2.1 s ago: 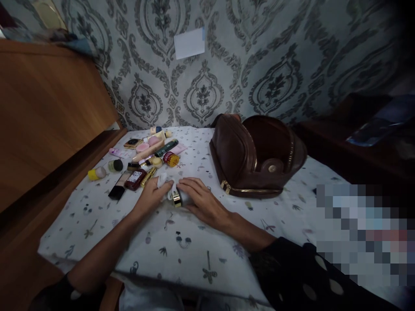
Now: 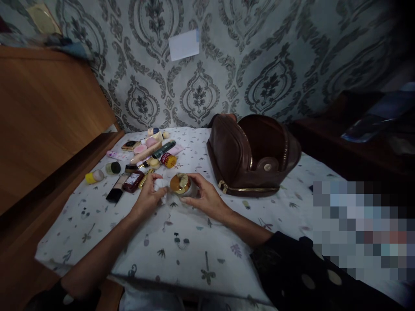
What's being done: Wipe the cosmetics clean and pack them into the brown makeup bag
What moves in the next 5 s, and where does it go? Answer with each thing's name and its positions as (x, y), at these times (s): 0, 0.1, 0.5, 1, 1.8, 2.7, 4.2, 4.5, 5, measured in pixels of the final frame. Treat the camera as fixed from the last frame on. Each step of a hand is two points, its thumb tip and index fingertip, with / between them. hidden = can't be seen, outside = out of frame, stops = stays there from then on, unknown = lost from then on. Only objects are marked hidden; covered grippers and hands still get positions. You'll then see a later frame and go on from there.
white wipe: (160, 186) (160, 184) (163, 186) (166, 193) (168, 193) (156, 183) (157, 180) (160, 183) (169, 189)
left hand: (168, 186)/(162, 177) (168, 184)/(162, 178) (169, 187)/(173, 177) (172, 193)/(170, 189) (176, 193)/(174, 187) (167, 183)/(162, 179) (168, 180)/(162, 177) (168, 184)/(162, 181) (177, 194)/(173, 188)

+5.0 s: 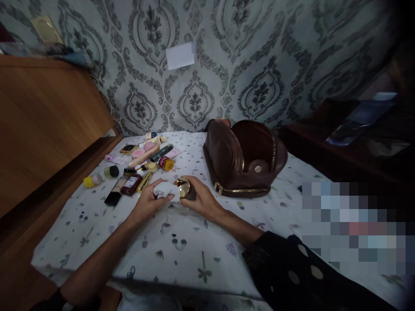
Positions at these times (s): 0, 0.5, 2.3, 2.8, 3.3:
white wipe: (167, 191) (161, 178) (165, 185) stops
left hand: (175, 195)/(171, 189) (172, 177)/(168, 174) (175, 187)/(171, 181) (176, 187)/(172, 185) (175, 190)/(174, 184)

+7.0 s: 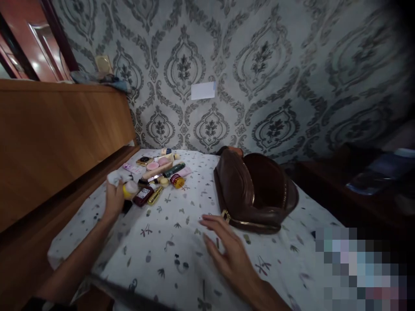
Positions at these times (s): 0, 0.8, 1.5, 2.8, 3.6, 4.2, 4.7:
white wipe: hidden (171, 196) (180, 204) (180, 206) stops
right hand: (209, 235)/(201, 223) (186, 210)/(183, 206) (188, 208)/(184, 206) (188, 207)/(186, 205) (190, 216)/(191, 198) (189, 217)/(191, 206) (190, 223)/(187, 207)

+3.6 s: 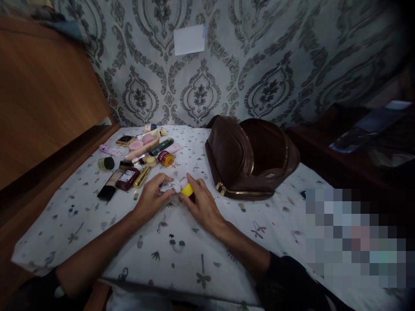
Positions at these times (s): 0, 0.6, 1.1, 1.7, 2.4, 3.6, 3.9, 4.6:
white wipe: (171, 187) (170, 187) (169, 188) (170, 189) (167, 188) (162, 196) (165, 195) (169, 186)
small yellow and pale pink jar: (186, 187) (185, 188) (182, 193) (182, 192) (183, 193) (177, 192) (179, 188) (182, 190)
right hand: (182, 194)/(183, 174) (182, 194)/(183, 183) (183, 201)/(178, 185) (179, 199)/(180, 189) (176, 199)/(179, 193) (172, 204)/(181, 188) (175, 198)/(181, 183) (177, 195)/(179, 177)

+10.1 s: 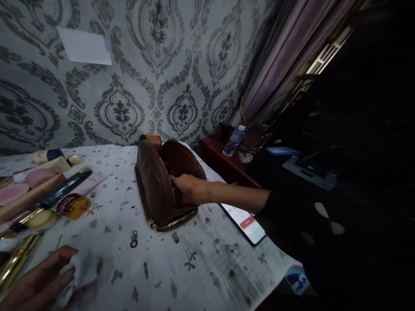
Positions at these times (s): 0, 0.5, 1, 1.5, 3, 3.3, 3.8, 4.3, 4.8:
white wipe: hidden hidden hidden (75, 267) (62, 247) (69, 242) (66, 242) (68, 244) hidden
right hand: (179, 202)/(167, 182) (178, 206)/(168, 183) (203, 199)/(197, 204) (205, 209)/(186, 205) (95, 194)/(95, 191) (90, 197)/(94, 193) (91, 188)/(95, 186) (11, 186)/(19, 179) outside/(1, 191)

